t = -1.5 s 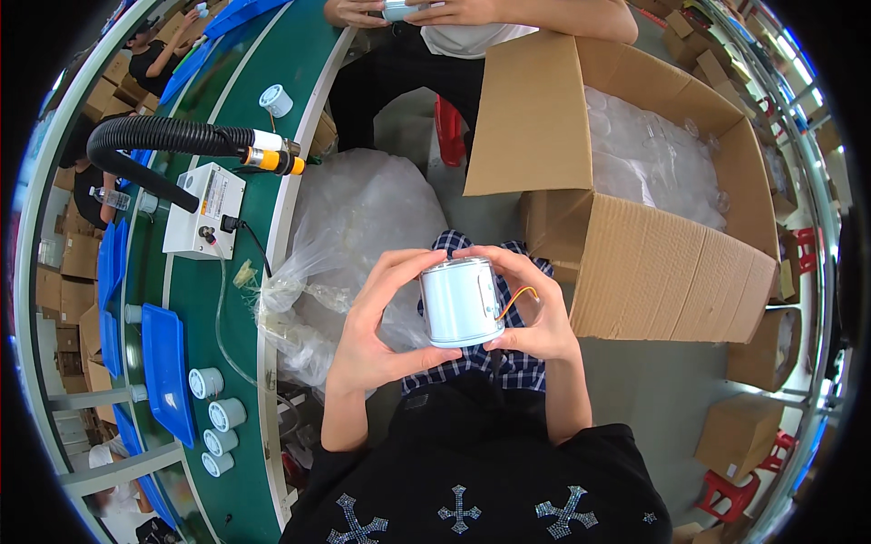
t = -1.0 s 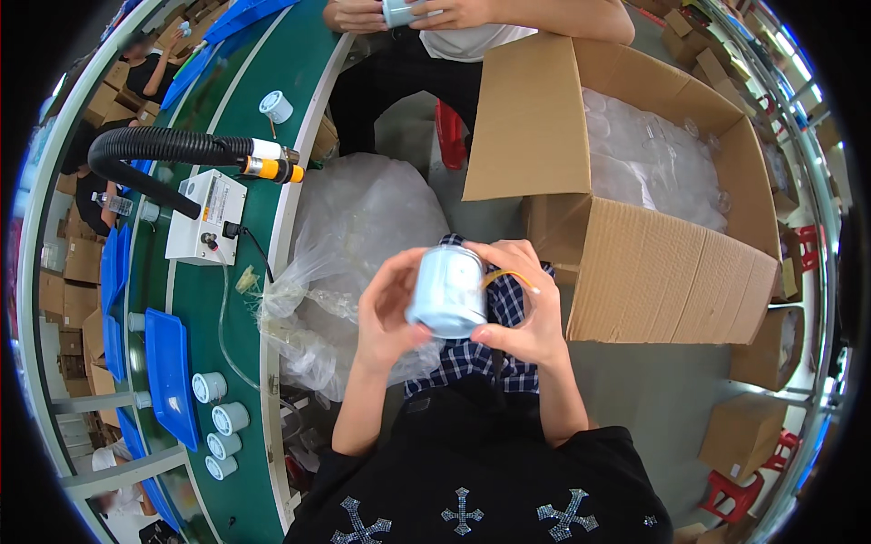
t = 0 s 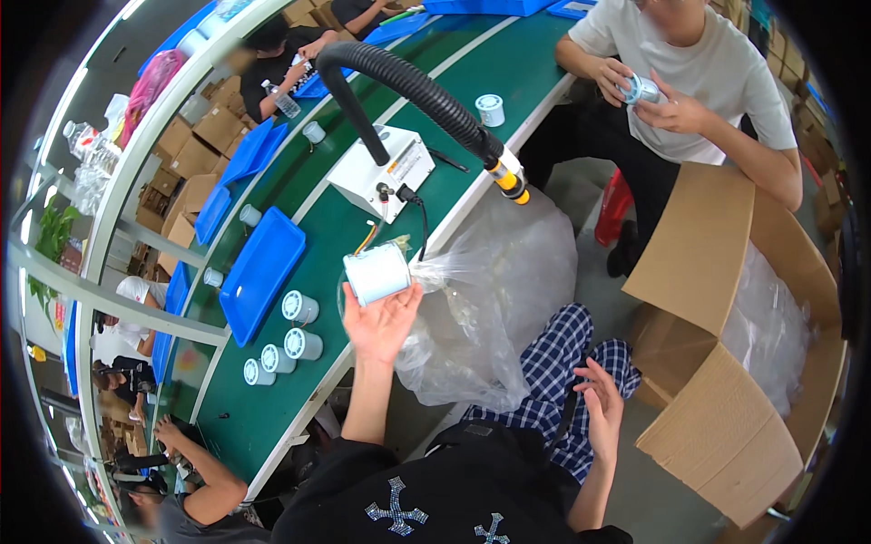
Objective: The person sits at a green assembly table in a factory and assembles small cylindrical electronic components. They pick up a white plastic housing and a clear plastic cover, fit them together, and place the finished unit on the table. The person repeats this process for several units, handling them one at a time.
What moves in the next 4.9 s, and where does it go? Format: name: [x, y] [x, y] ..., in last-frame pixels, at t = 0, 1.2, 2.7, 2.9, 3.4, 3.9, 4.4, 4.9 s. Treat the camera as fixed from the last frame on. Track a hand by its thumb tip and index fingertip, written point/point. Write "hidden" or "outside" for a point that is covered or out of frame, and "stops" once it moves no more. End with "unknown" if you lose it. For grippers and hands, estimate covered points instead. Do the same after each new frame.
pale blue cylindrical housing with wires: [378, 273] [603, 382] [607, 383] [609, 383] [607, 383] [605, 374] [599, 390] [600, 424]
clear plastic cover: [374, 275] [602, 387] [602, 388] [604, 388] [601, 389] [600, 381] [592, 394] [591, 428]
left hand: [337, 283]/[384, 255] [596, 329]/[613, 369] [595, 403]/[614, 359] [597, 404]/[618, 358] [590, 404]/[616, 357] [594, 397]/[614, 348] [581, 428]/[616, 363] [575, 468]/[617, 394]
right hand: [586, 391]/[590, 360] [628, 382]/[619, 338] [604, 407]/[619, 347] [603, 409]/[624, 346] [601, 410]/[627, 351] [603, 398]/[623, 338] [591, 426]/[630, 340] [568, 471]/[620, 359]

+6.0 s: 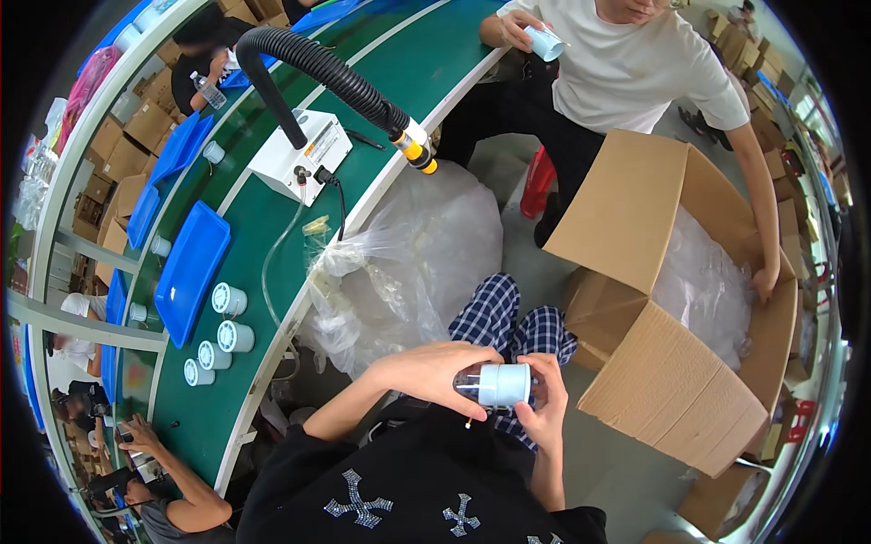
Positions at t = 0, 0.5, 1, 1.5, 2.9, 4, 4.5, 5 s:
pale blue cylindrical housing with wires: [505, 385] [530, 350] [521, 351] [543, 351] [768, 341] [768, 341] [764, 335] [724, 340]
clear plastic cover: [478, 385] [461, 375] [434, 377] [272, 212] hidden [272, 215] stops
clear plastic cover: hidden hidden hidden hidden hidden [453, 191] [448, 164] [495, 225]
left hand: [481, 417]/[497, 368] [468, 406]/[474, 360] [445, 385]/[446, 368] [285, 214]/[259, 215] [686, 246]/[688, 248] [429, 175]/[463, 177] [424, 151]/[460, 152] [479, 222]/[490, 204]
right hand: [508, 404]/[521, 361] [532, 374]/[553, 341] [515, 376]/[545, 345] [543, 372]/[564, 344] [779, 356]/[776, 341] [780, 353]/[773, 344] [776, 348]/[770, 339] [734, 357]/[735, 337]

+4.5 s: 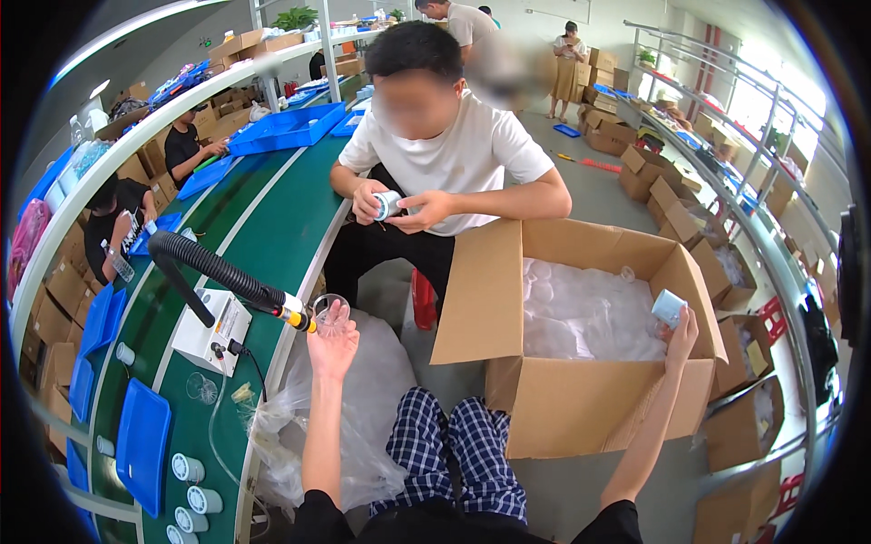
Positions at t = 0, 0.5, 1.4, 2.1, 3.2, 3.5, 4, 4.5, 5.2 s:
pale blue cylindrical housing with wires: [668, 307] [621, 341] [466, 413] [447, 415] [442, 426] [453, 448] [452, 443] [455, 435] [453, 415]
clear plastic cover: [331, 314] [383, 352] [426, 413] [440, 414] [439, 421] [451, 445] [451, 440] [454, 432] [449, 412]
left hand: [309, 308]/[337, 302] [369, 354]/[375, 336] [442, 447]/[427, 383] [454, 448]/[437, 379] [450, 459]/[421, 400] [441, 481]/[440, 416] [440, 474]/[442, 412] [447, 465]/[448, 410] [467, 446]/[422, 400]
right hand: [685, 308]/[676, 305] [637, 347]/[632, 331] [474, 432]/[477, 386] [460, 440]/[465, 388] [465, 463]/[461, 433] [462, 482]/[465, 405] [459, 475]/[463, 406] [462, 444]/[461, 396] [459, 448]/[481, 394]

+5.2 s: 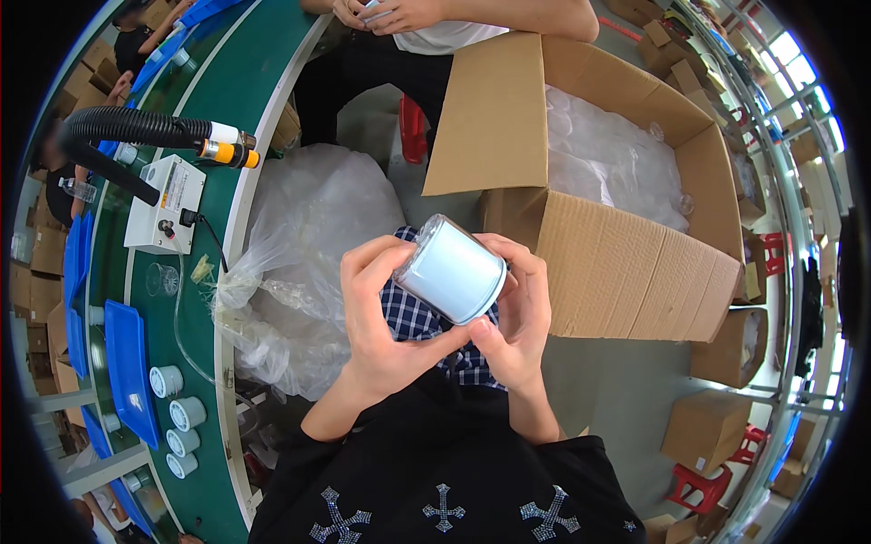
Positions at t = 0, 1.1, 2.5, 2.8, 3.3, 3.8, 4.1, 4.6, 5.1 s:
pale blue cylindrical housing with wires: [455, 272] [476, 290] [383, 239] [328, 227] [313, 212] [316, 210] [306, 172] [310, 205] [364, 239]
clear plastic cover: [448, 268] [460, 297] [350, 269] [304, 264] [292, 249] [294, 245] [291, 204] [299, 222] [356, 242]
left hand: [472, 318]/[408, 250] [455, 327]/[456, 282] [331, 270]/[363, 251] [280, 274]/[314, 249] [268, 260]/[301, 239] [270, 253]/[301, 236] [262, 207]/[295, 203] [287, 236]/[299, 211] [361, 288]/[349, 208]
right hand: [462, 322]/[494, 241] [518, 298]/[487, 237] [411, 238]/[397, 198] [352, 205]/[337, 184] [334, 187]/[314, 177] [334, 178]/[316, 177] [319, 146]/[305, 152] [325, 194]/[308, 167] [403, 266]/[396, 188]

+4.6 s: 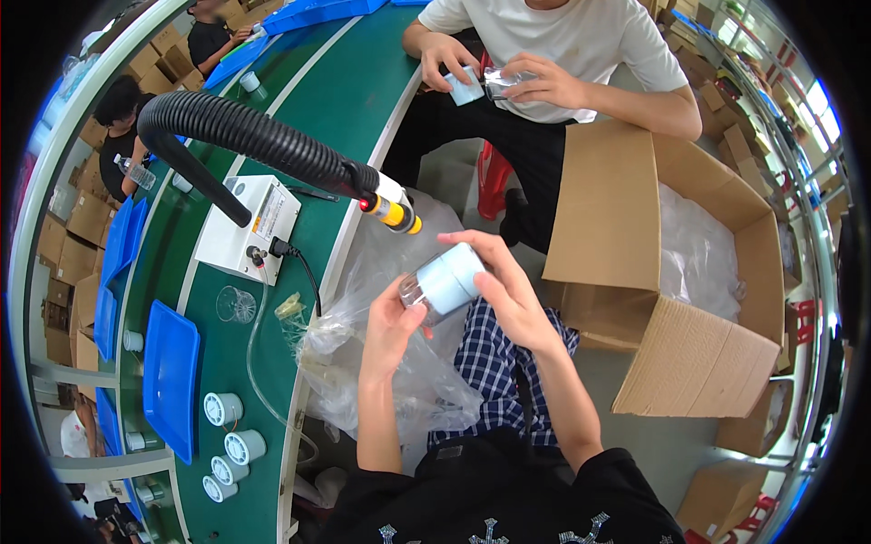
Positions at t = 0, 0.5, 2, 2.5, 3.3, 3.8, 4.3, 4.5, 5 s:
pale blue cylindrical housing with wires: [450, 277] [514, 327] [561, 356] [551, 337] [572, 382] [567, 356] [493, 328] [273, 315] [226, 351]
clear plastic cover: [430, 290] [505, 328] [552, 352] [548, 332] [571, 377] [565, 352] [491, 327] [271, 317] [230, 351]
left hand: [421, 304]/[425, 275] [517, 377]/[512, 298] [568, 407]/[557, 322] [569, 382]/[550, 316] [567, 415]/[567, 347] [567, 391]/[558, 341] [491, 361]/[461, 319] [292, 334]/[252, 324] [208, 346]/[199, 339]
right hand: [476, 273]/[456, 239] [556, 360]/[560, 288] [604, 385]/[582, 332] [566, 387]/[591, 321] [654, 381]/[592, 334] [624, 339]/[568, 320] [558, 310]/[509, 303] [535, 337]/[519, 333] [538, 375]/[535, 374]

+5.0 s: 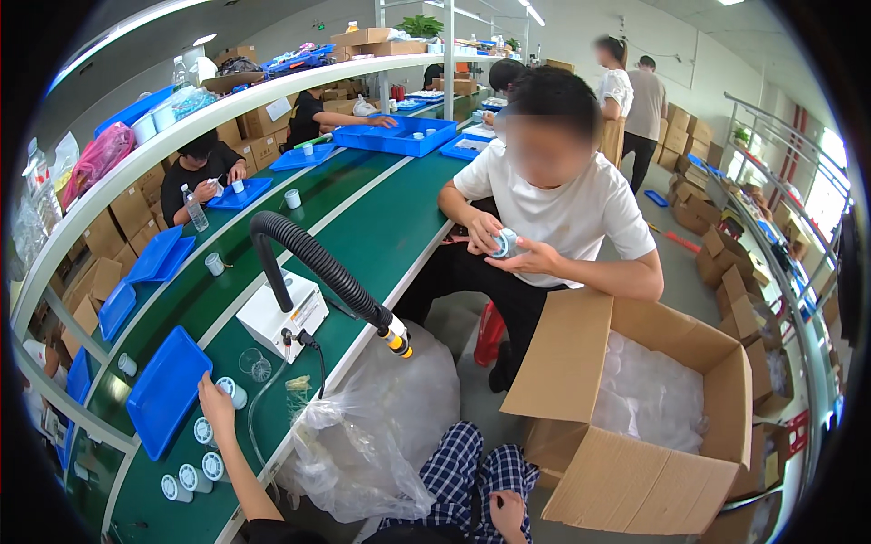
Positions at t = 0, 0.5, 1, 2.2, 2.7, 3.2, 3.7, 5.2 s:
left hand: [217, 383]/[211, 374] [345, 388]/[347, 382] [383, 418]/[384, 411] [389, 464]/[386, 451] [390, 464]/[387, 450] [389, 464]/[387, 451] [389, 465]/[387, 451] [408, 452]/[413, 442]
right hand: [493, 497]/[491, 496] [497, 497]/[496, 493] [497, 492]/[503, 476] [481, 478]/[485, 470] [481, 478]/[484, 471] [481, 479]/[484, 472] [481, 477]/[484, 470] [418, 471]/[416, 455]

